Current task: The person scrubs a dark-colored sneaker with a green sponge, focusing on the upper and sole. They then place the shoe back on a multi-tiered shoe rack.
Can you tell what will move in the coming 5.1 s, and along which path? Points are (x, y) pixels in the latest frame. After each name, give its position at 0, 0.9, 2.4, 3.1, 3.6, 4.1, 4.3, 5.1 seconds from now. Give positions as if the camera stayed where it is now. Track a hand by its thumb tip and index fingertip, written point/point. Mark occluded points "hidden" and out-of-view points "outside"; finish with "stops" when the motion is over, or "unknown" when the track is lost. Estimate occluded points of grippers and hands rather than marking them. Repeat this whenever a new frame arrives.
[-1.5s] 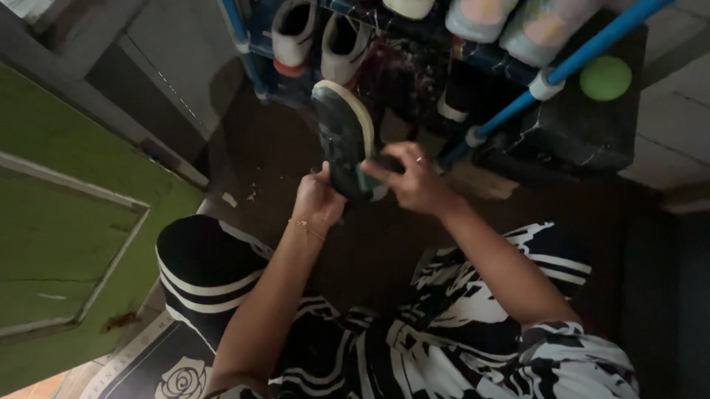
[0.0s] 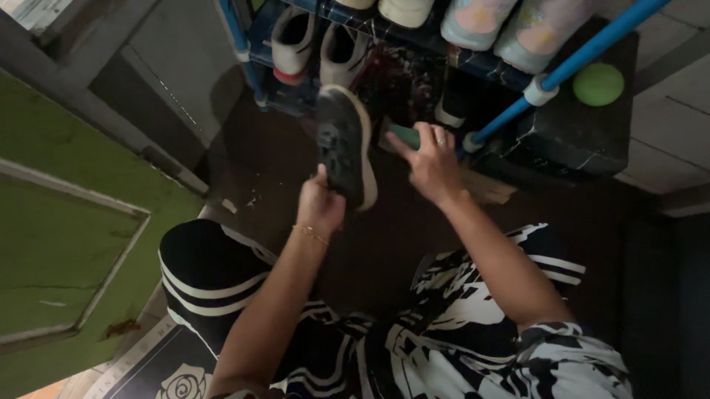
dark sneaker with white sole: (345, 146) (349, 145) (361, 149) (356, 150) (358, 147) (362, 143) (365, 137) (359, 152)
green scrubbing sponge: (402, 136) (385, 146) (404, 139) (396, 157) (376, 169) (381, 164) (359, 171) (405, 139)
left hand: (322, 161)/(342, 157) (324, 167)/(341, 165) (333, 166)/(349, 158) (325, 169)/(338, 160) (331, 165)/(345, 161) (336, 164)/(348, 161) (340, 169)/(352, 167) (330, 167)/(343, 163)
right hand: (421, 152)/(388, 131) (380, 167)/(372, 142) (400, 154)/(381, 142) (391, 174)/(379, 152) (375, 185)/(361, 167) (383, 180)/(364, 162) (361, 185)/(340, 176) (397, 159)/(392, 128)

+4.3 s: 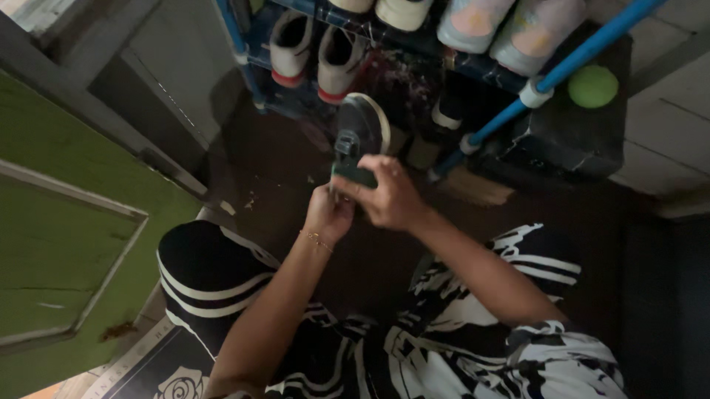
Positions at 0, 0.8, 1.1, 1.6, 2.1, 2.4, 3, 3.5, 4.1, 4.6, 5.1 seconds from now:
dark sneaker with white sole: (359, 142) (354, 157) (356, 153) (361, 139) (350, 155) (359, 162) (356, 160) (363, 172) (361, 174) (369, 174) (370, 176)
green scrubbing sponge: (354, 176) (399, 144) (374, 170) (351, 169) (348, 206) (406, 134) (410, 140) (420, 122) (399, 145) (427, 121) (433, 120)
left hand: (335, 174)/(347, 172) (325, 172)/(338, 168) (329, 173)/(341, 171) (332, 182)/(346, 180) (330, 174)/(344, 173) (330, 177)/(345, 174) (330, 173)/(346, 165) (333, 175)/(350, 172) (337, 173)/(356, 173) (343, 173)/(358, 181) (344, 176)/(358, 183)
right hand: (356, 190)/(335, 181) (392, 165)/(386, 133) (373, 182)/(353, 172) (349, 190)/(326, 176) (353, 211)/(336, 199) (401, 150)/(392, 125) (406, 158)/(399, 129) (410, 143)/(403, 115) (397, 163)/(383, 142) (413, 139)/(400, 121) (425, 134)/(410, 111)

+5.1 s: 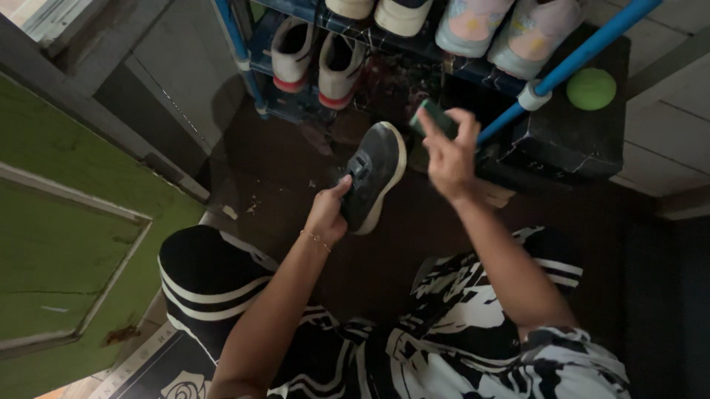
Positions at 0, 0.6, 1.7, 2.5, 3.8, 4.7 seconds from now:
dark sneaker with white sole: (372, 176) (366, 173) (359, 163) (359, 171) (360, 167) (366, 175)
green scrubbing sponge: (434, 120) (409, 141) (377, 168) (401, 138) (382, 173) (419, 120)
left hand: (346, 177)/(360, 184) (344, 173)/(358, 181) (338, 174)/(342, 187) (339, 174)/(338, 183) (339, 172)/(351, 182) (341, 174)/(359, 177)
right hand: (426, 135)/(412, 112) (401, 153)/(392, 130) (368, 184)/(359, 175) (405, 146)/(382, 137) (369, 186)/(377, 165) (419, 132)/(401, 116)

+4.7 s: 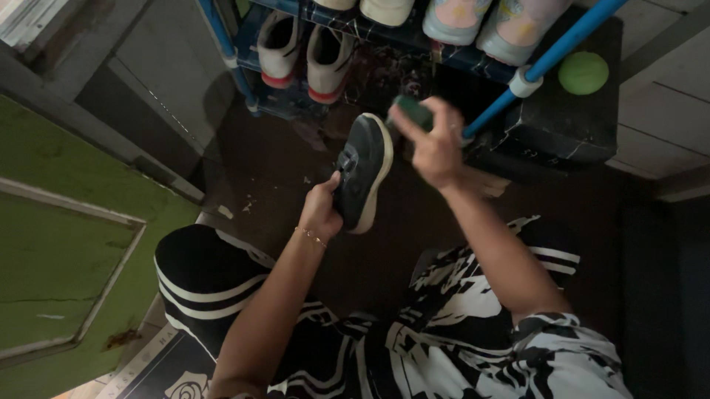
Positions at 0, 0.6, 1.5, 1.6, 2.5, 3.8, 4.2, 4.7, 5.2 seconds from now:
dark sneaker with white sole: (362, 172) (361, 173) (357, 174) (361, 176) (356, 160) (349, 155) (359, 153) (356, 155) (357, 160)
green scrubbing sponge: (412, 114) (421, 118) (384, 151) (415, 118) (361, 178) (383, 144) (355, 178) (363, 169) (360, 180)
left hand: (336, 172)/(354, 174) (332, 175)/(350, 175) (335, 172)/(352, 181) (335, 174)/(351, 178) (332, 173)/(346, 179) (342, 172)/(337, 171) (340, 178)/(337, 179) stops
right hand: (413, 126)/(393, 111) (410, 134)/(397, 115) (384, 154)/(363, 150) (414, 128)/(396, 113) (356, 188)/(338, 188) (390, 151)/(362, 144) (373, 184)/(341, 175) (375, 175)/(352, 164) (360, 188)/(344, 183)

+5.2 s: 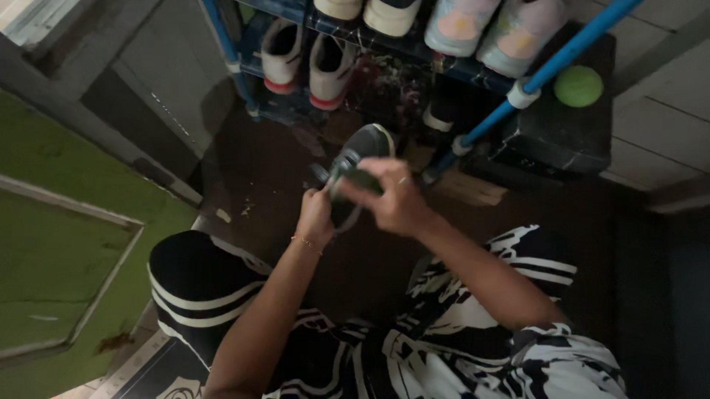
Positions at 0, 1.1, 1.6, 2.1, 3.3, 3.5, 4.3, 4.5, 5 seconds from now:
dark sneaker with white sole: (355, 164) (355, 178) (345, 175) (348, 180) (354, 173) (355, 179) (349, 175) (353, 177) (354, 166)
green scrubbing sponge: (358, 183) (362, 192) (366, 178) (385, 159) (355, 191) (396, 135) (376, 164) (367, 164) (362, 167)
right hand: (358, 191)/(343, 185) (372, 196)/(340, 211) (367, 191)/(345, 186) (378, 173)/(373, 152) (354, 200)/(338, 193) (399, 146)/(377, 135) (376, 175)/(360, 162) (376, 175)/(351, 168) (374, 176)/(339, 174)

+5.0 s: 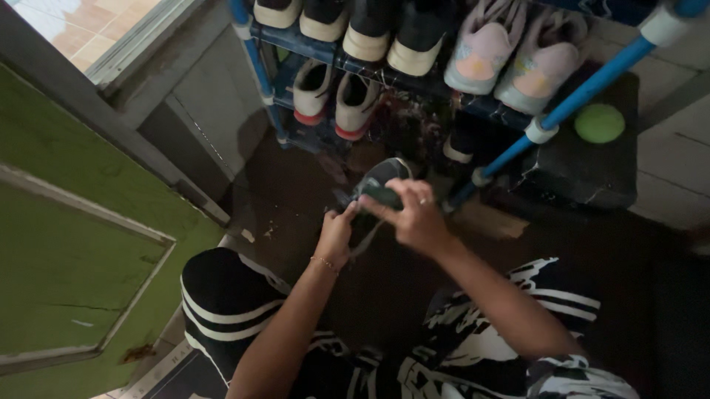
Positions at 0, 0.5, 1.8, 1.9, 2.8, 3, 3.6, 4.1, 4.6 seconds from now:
dark sneaker with white sole: (372, 195) (373, 197) (370, 208) (371, 206) (368, 210) (370, 211) (370, 211) (372, 213) (367, 209)
green scrubbing sponge: (380, 196) (373, 216) (405, 186) (423, 160) (389, 199) (420, 162) (421, 164) (425, 158) (411, 164)
left hand: (353, 203)/(349, 214) (355, 204)/(366, 211) (350, 207)/(366, 207) (347, 207)/(363, 208) (348, 210)/(361, 215) (349, 209)/(363, 210) (346, 213)/(355, 216) stops
right hand: (391, 205)/(359, 202) (384, 215)/(359, 214) (415, 191)/(388, 184) (426, 176)/(412, 154) (385, 204)/(364, 208) (420, 180)/(409, 155) (417, 181)/(405, 158) (424, 173)/(414, 147) (417, 179)/(399, 158)

